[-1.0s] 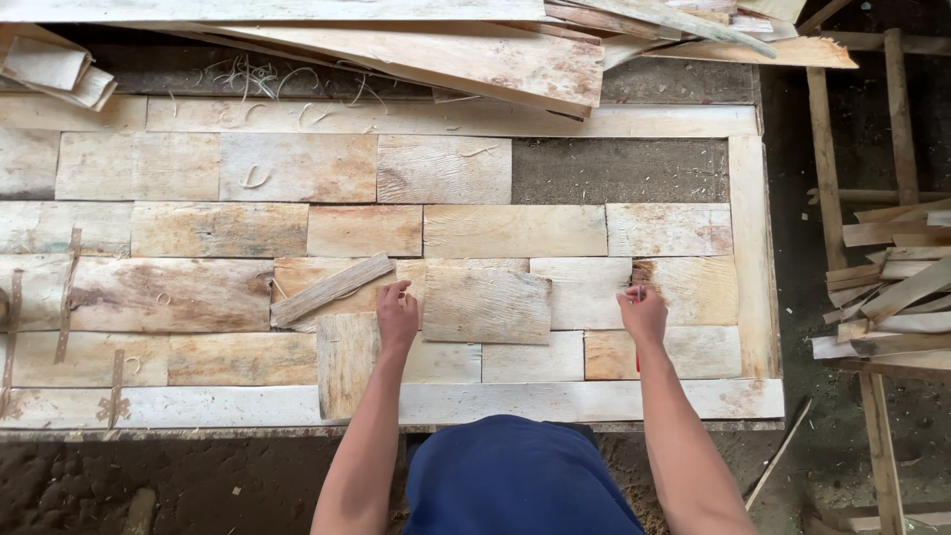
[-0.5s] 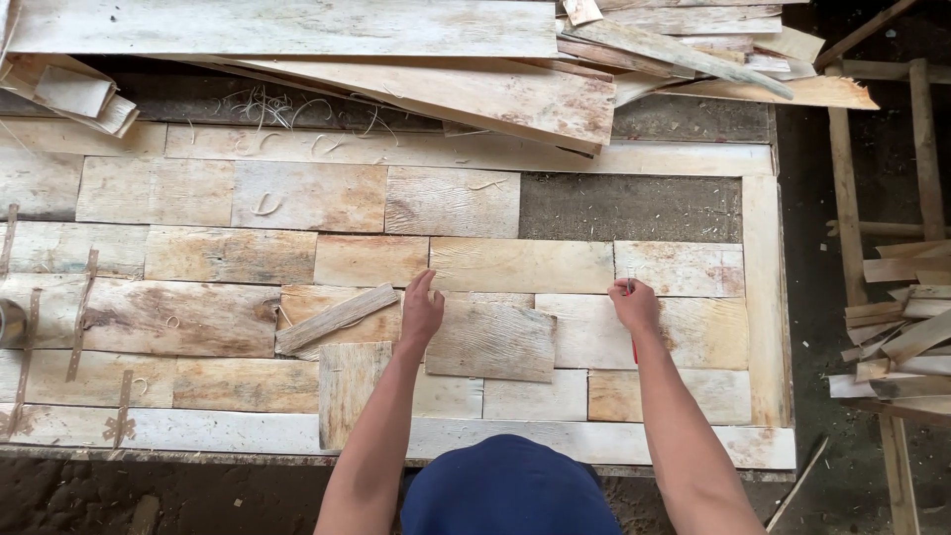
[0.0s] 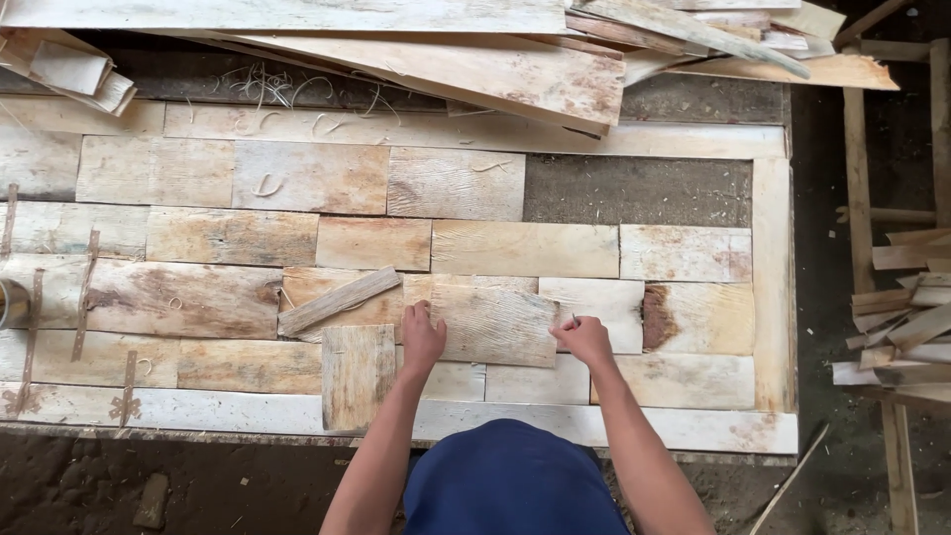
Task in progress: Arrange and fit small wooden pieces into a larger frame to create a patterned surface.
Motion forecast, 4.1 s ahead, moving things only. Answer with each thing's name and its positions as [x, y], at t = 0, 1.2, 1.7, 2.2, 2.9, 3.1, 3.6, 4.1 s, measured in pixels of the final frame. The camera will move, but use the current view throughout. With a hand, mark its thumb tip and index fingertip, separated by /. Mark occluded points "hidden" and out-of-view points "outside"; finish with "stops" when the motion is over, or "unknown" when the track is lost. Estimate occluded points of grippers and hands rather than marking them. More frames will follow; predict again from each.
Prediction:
pale wavy-grained veneer piece: [493, 325] [524, 325] [548, 319] [686, 232] [656, 254] [623, 309] [614, 350] [614, 337]
small brown-streaked veneer piece: [358, 377] [359, 376] [356, 377] [468, 381] [504, 271] [592, 195] [666, 197] [665, 199]
red utility knife: [580, 330] [603, 380] [629, 375] [759, 292] [753, 275] [715, 322] [690, 359] [692, 348]
left hand: [440, 322]/[429, 305] [372, 365]/[314, 358] [315, 360]/[322, 360] [438, 356]/[442, 353] [482, 283]/[471, 279] [576, 226]/[534, 207] [652, 225]/[627, 218] [647, 238]/[620, 208]
right hand: [555, 333]/[559, 332] [582, 343]/[593, 337] [614, 335]/[618, 331] [759, 249]/[760, 248] [730, 245]/[730, 240] [688, 291]/[688, 285] [661, 329]/[659, 322] [663, 318]/[660, 313]

